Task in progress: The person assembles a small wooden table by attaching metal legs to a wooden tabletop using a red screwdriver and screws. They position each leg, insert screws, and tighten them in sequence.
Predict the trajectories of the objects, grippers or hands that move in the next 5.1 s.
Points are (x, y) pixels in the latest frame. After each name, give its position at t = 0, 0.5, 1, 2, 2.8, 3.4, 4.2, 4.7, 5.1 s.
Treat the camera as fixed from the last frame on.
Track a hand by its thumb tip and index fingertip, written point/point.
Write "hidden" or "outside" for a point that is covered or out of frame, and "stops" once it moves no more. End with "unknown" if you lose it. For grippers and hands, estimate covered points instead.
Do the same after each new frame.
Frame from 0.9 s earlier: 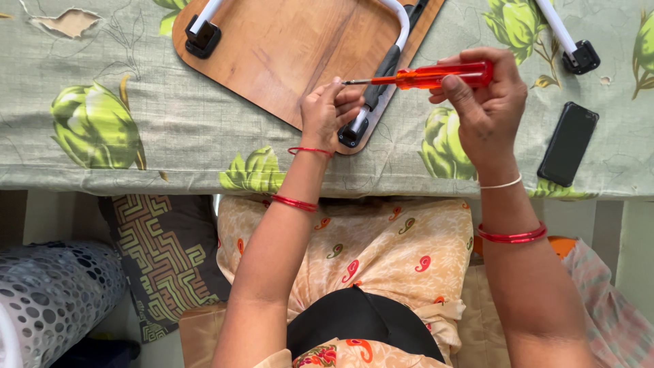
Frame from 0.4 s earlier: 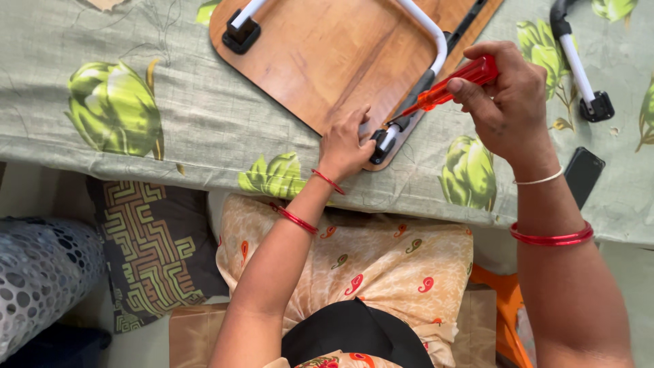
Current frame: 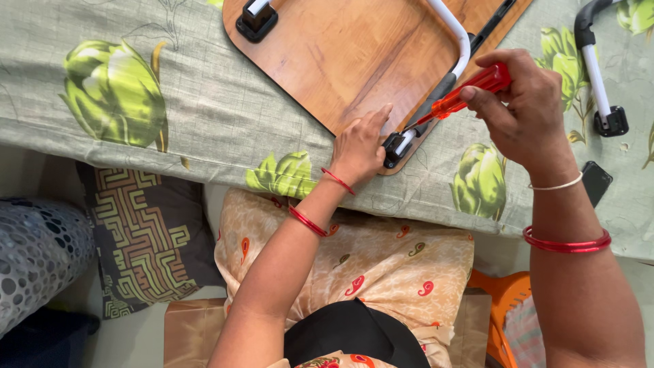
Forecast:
left hand: (380, 148)/(390, 104) (381, 147)/(393, 103) (385, 140)/(395, 102) (468, 110)/(463, 85) (473, 112)/(467, 89) (471, 107)/(475, 77) (472, 109)/(466, 77) (461, 107)/(462, 79) (461, 96)/(453, 84)
right hand: (465, 85)/(482, 71) (458, 84)/(475, 71) (453, 96)/(484, 80) (481, 98)/(484, 88) (466, 93)/(478, 81) (476, 92)/(478, 77) (481, 65)/(496, 60) (480, 95)/(474, 73) (452, 78)/(480, 83)

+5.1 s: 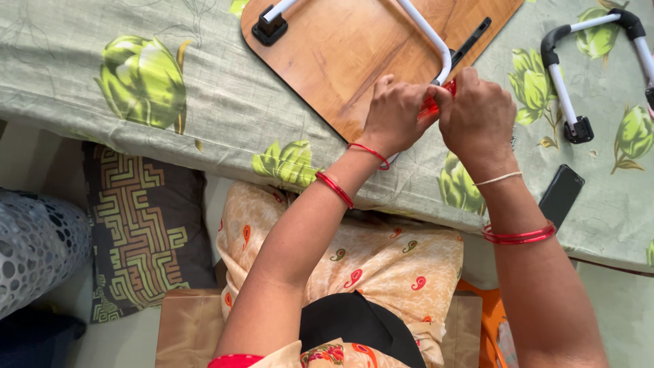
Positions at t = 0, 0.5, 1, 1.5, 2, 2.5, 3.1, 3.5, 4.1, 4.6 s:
red screwdriver: (433, 102) (439, 108) (438, 110) (435, 117) (437, 121) (439, 117) (431, 125) (446, 113) (449, 108) (450, 108)
left hand: (441, 105)/(434, 95) (447, 120)/(446, 94) (446, 120)/(436, 104) (443, 116)/(437, 111) (449, 133)/(450, 113) (441, 129)/(441, 114) (442, 141)/(439, 123) (449, 127)/(448, 110) (454, 124)/(455, 103) (453, 124)/(455, 104)
right hand: (433, 88)/(455, 93) (453, 103)/(458, 93) (448, 113)/(447, 91) (449, 101)/(457, 102) (455, 125)/(455, 116) (451, 116)/(450, 100) (442, 123)/(452, 122) (457, 115)/(456, 103) (462, 105)/(459, 97) (461, 106)/(457, 96)

